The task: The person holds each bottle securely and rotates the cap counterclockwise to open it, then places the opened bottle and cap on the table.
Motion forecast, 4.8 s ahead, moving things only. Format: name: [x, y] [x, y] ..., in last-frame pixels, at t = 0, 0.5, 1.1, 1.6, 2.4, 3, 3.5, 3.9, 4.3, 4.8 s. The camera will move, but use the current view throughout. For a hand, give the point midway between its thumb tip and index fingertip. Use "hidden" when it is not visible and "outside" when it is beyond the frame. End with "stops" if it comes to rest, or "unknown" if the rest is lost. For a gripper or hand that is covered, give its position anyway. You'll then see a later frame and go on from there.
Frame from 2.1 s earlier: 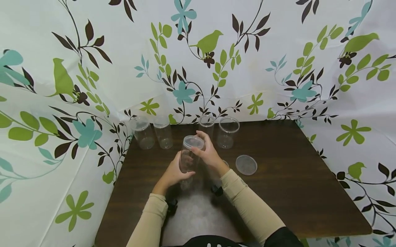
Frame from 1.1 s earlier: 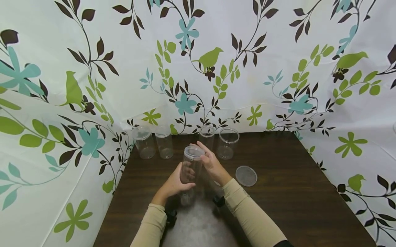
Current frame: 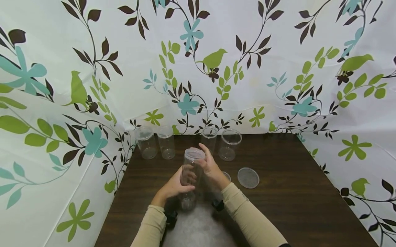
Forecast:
clear plastic bottle: [191, 179] [189, 179] [189, 179] [189, 181] [187, 180] [187, 181] [186, 180] stops
right hand: [196, 152] [193, 153] [193, 154] [191, 155] [194, 154] [190, 156] [193, 154] [191, 154] [188, 158] [192, 156]

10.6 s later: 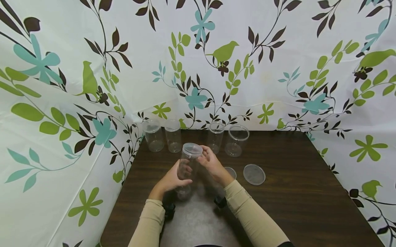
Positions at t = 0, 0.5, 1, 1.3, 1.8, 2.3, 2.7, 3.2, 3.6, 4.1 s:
clear plastic bottle: [187, 172] [190, 175] [186, 172] [185, 172] [190, 174] [182, 168] [181, 163] [180, 157] [183, 152] [188, 148]
translucent round bottle cap: [192, 149] [196, 152] [191, 150] [190, 149] [199, 149] [208, 150] [206, 156] [204, 171] [207, 175] [209, 175]
left hand: [188, 173] [192, 176] [187, 172] [187, 173] [191, 177] [181, 167] [176, 164] [177, 160] [179, 155] [185, 150]
right hand: [196, 152] [193, 153] [196, 152] [193, 153] [197, 148] [207, 150] [201, 155] [199, 172] [201, 177] [205, 177]

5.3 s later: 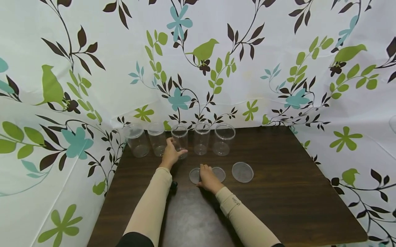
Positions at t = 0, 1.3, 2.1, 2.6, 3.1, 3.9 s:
clear plastic bottle: [158, 142] [158, 142] [158, 139] [159, 142] [161, 155] [178, 169]
translucent round bottle cap: [155, 129] [155, 129] [155, 128] [157, 130] [162, 139] [186, 155]
left hand: [177, 145] [155, 150] [153, 138] [156, 142] [157, 155] [176, 171]
right hand: [197, 177] [197, 177] [196, 177] [196, 177] [189, 166] [184, 153]

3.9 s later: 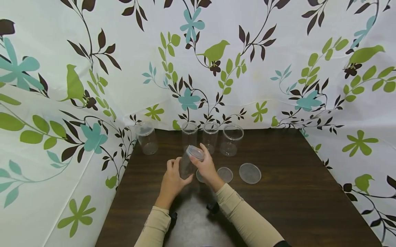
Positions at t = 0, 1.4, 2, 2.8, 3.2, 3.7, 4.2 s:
clear plastic bottle: [187, 167] [184, 177] [183, 180] [183, 176] [182, 174] [178, 173] [182, 174]
translucent round bottle cap: [196, 153] [191, 156] [189, 157] [192, 156] [190, 154] [184, 153] [191, 154]
left hand: [185, 168] [186, 177] [185, 177] [186, 175] [184, 174] [178, 171] [185, 174]
right hand: [193, 151] [186, 156] stops

